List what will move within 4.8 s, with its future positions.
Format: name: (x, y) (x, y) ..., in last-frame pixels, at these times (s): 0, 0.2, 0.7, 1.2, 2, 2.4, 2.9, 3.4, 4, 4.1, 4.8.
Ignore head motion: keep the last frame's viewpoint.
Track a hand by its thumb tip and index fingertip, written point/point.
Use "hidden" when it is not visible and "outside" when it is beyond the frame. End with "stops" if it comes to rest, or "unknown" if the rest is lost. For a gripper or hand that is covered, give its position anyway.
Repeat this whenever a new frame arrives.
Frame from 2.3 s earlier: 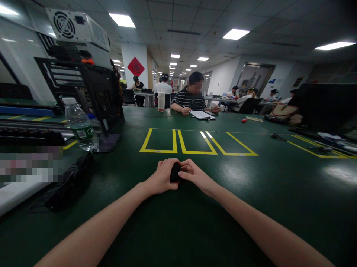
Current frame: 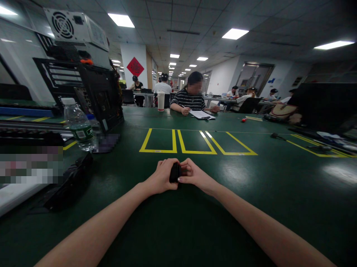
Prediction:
right hand: (180, 179)/(180, 167) (181, 174)/(181, 167) (180, 176)/(181, 168) (180, 179)/(180, 167) (180, 179)/(180, 167) (180, 172)/(179, 166) (181, 173)/(180, 166) (181, 177)/(180, 167) (180, 179)/(181, 168) (181, 174)/(180, 168) (181, 171)/(180, 168)

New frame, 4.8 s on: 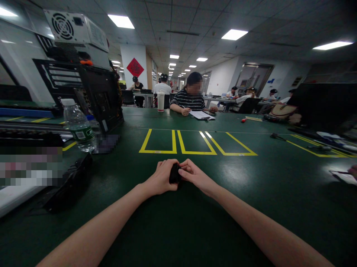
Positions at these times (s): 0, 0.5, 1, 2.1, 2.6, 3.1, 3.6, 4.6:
right hand: (181, 172)/(180, 168) (180, 180)/(180, 169) (180, 178)/(179, 168) (181, 173)/(179, 166) (182, 171)/(180, 167) (181, 174)/(181, 167) stops

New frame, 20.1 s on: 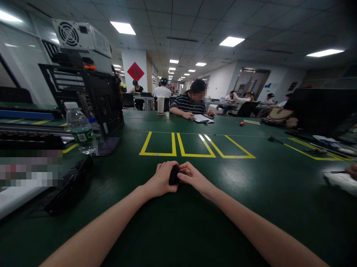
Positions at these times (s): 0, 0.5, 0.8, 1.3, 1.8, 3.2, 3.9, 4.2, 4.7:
right hand: (180, 174)/(179, 170) (179, 180)/(179, 170) (180, 175)/(179, 169) (181, 175)/(180, 170) (180, 182)/(179, 170) (180, 177)/(180, 170) (181, 175)/(180, 170) (180, 177)/(179, 170) (181, 174)/(179, 169)

